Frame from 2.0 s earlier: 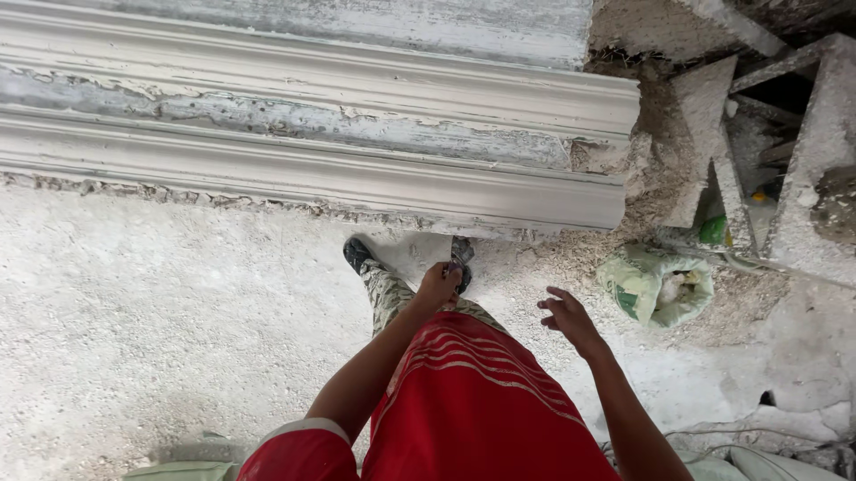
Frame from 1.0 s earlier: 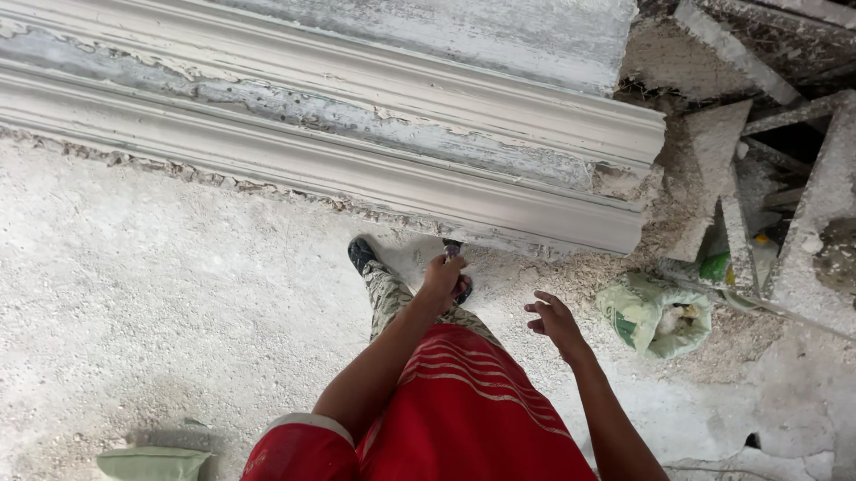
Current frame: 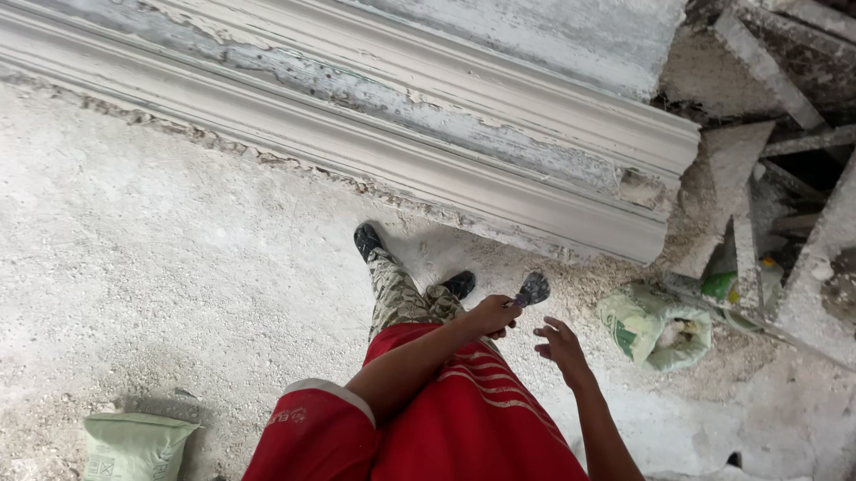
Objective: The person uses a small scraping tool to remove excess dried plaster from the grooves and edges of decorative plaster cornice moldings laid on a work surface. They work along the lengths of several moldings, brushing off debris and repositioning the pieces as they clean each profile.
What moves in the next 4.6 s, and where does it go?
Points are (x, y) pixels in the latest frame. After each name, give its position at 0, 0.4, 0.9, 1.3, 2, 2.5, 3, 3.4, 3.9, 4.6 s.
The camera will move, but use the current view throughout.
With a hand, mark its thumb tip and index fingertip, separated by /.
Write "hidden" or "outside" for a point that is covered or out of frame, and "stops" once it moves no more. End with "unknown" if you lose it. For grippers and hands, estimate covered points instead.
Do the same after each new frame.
small metal scraper with purple handle: (523, 298) (390, 263) (321, 279) (175, 277) outside outside outside outside outside outside
left hand: (522, 307)/(520, 312) (396, 270)/(397, 272) (325, 292)/(328, 290) (182, 291)/(185, 281) outside outside outside outside outside outside
right hand: (546, 326)/(544, 317) (508, 299)/(506, 291) (406, 262)/(410, 253) (247, 264)/(250, 255) (8, 142)/(33, 147) outside outside outside outside outside

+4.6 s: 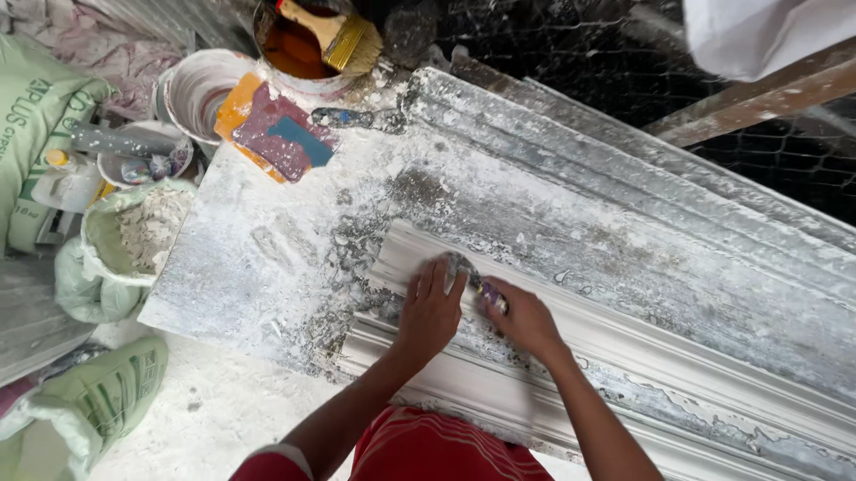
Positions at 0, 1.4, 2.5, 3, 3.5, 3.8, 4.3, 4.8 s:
small metal scraper with purple handle: (475, 279) (419, 256) (384, 267) (405, 249) (436, 232) (434, 245) (405, 244) (417, 245)
left hand: (452, 298)/(460, 270) (405, 271)/(401, 252) (379, 261)/(388, 257) (413, 262)/(405, 242) (432, 241)/(421, 236) (430, 255)/(423, 240) (375, 237)/(400, 237) (389, 237)/(413, 240)
right hand: (485, 306)/(486, 279) (433, 270)/(425, 250) (411, 327)/(412, 279) (523, 356)/(533, 335) (551, 387)/(578, 372) (552, 378)/(594, 372) (569, 365)/(623, 356) (573, 364)/(623, 351)

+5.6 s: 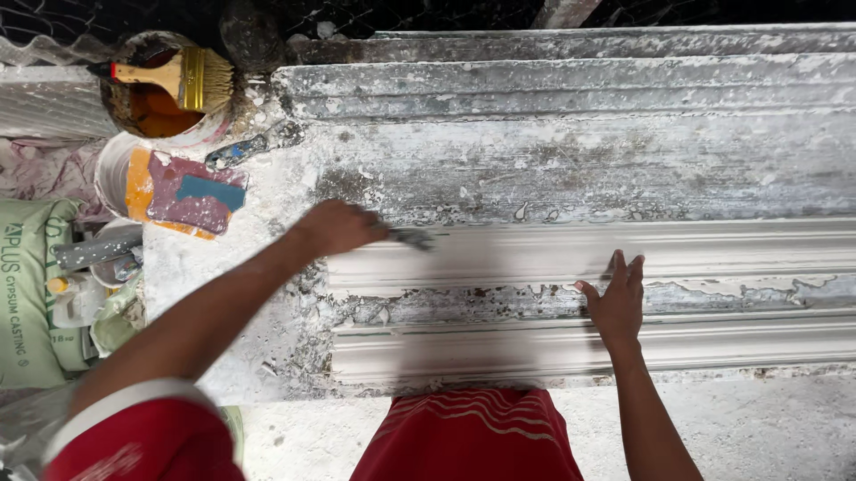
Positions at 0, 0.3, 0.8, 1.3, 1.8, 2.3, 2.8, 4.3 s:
small metal scraper with purple handle: (389, 232) (450, 225) (350, 283) (270, 382) (186, 358) (145, 305) (200, 337) (143, 317)
left hand: (369, 237)/(386, 233) (440, 228)/(450, 226) (356, 301)/(342, 288) (281, 395)/(278, 373) (189, 359)/(184, 345) (145, 304)/(147, 287) (195, 343)/(186, 321) (148, 321)/(149, 320)
right hand: (575, 283)/(622, 252) (576, 281)/(624, 249) (545, 270)/(570, 237) (417, 310)/(403, 292) (313, 334)/(297, 311) (303, 320)/(286, 296) (309, 314)/(294, 295) (314, 311)/(304, 293)

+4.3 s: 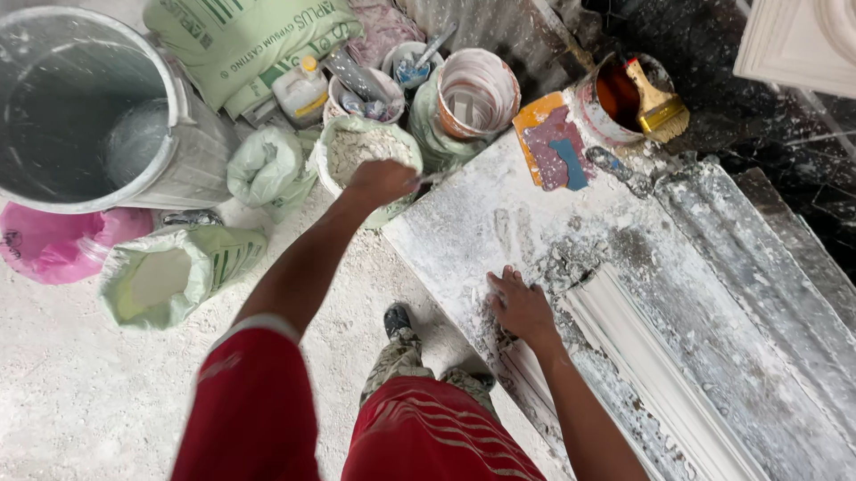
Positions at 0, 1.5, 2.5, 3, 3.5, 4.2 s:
small metal scraper with purple handle: (417, 180) (576, 347) (632, 345) (634, 354) (626, 334) (647, 359)
left hand: (421, 187)/(412, 184) (575, 369)/(571, 343) (626, 352)/(638, 347) (632, 356)/(638, 358) (627, 345)/(631, 338) (643, 373)/(645, 363)
right hand: (494, 297)/(492, 276) (647, 468)/(639, 464) outside outside outside outside

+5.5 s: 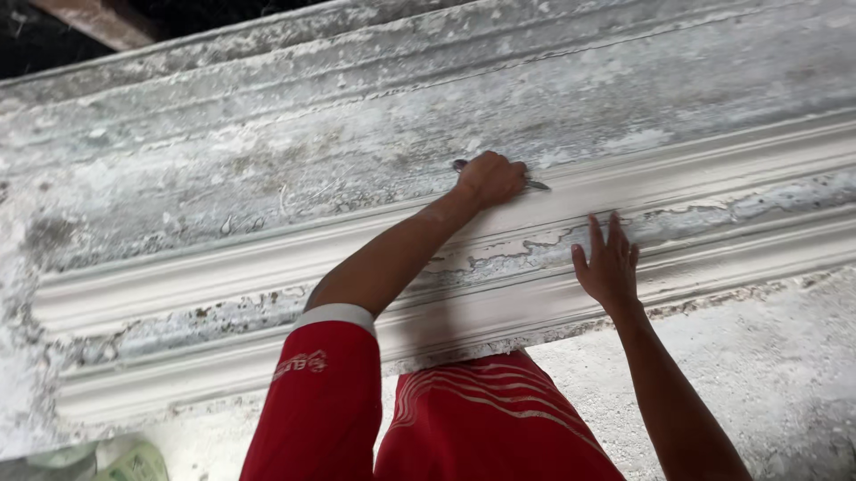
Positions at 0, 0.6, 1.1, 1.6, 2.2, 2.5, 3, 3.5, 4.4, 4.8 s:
small metal scraper with purple handle: (508, 178) (562, 174) (632, 158) (597, 164) (672, 135) (665, 154) (640, 157) (639, 154) (673, 243) (756, 288)
left hand: (529, 175)/(520, 174) (583, 183)/(569, 175) (639, 165)/(625, 168) (602, 172)/(604, 166) (682, 141)/(671, 145) (675, 149)/(670, 155) (651, 160)/(657, 150) (646, 159)/(659, 150) (686, 246)/(673, 249) (774, 289)/(747, 289)
right hand: (573, 247)/(594, 214) (675, 218)/(699, 183) (745, 211)/(761, 178) (732, 209)/(753, 176) (811, 205)/(810, 177) (845, 176)/(855, 142) (851, 193)/outside (853, 188)/outside (754, 178)/(737, 171) (764, 197)/(749, 195)

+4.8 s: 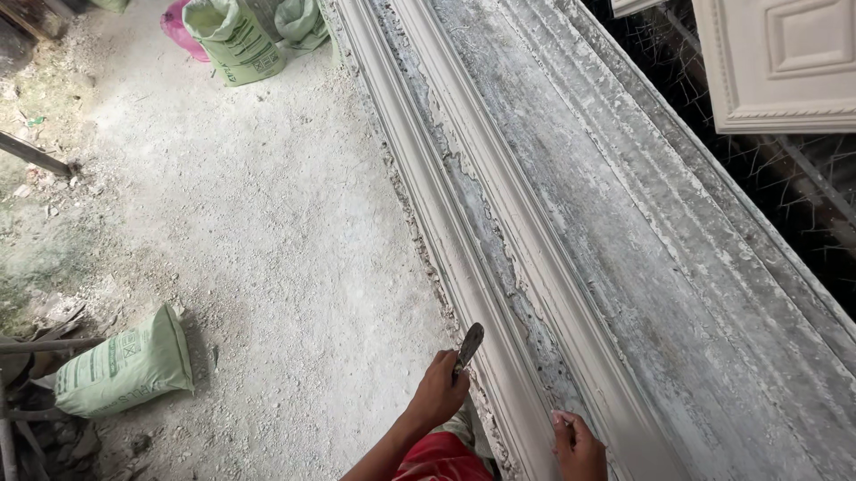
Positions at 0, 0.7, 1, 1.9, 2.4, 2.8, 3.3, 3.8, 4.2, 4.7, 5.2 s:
small metal scraper with purple handle: (463, 359) (565, 340) (579, 327) (576, 329) (579, 347) (592, 364) (599, 385) (601, 371) outside outside outside
left hand: (464, 371)/(461, 356) (561, 344)/(562, 340) (582, 336)/(580, 329) (576, 338)/(578, 335) (579, 355)/(592, 356) (588, 371)/(594, 370) (595, 389)/(594, 388) (595, 375)/(603, 374) outside outside outside
right hand: (555, 419)/(555, 416) outside outside outside outside outside outside outside outside outside outside

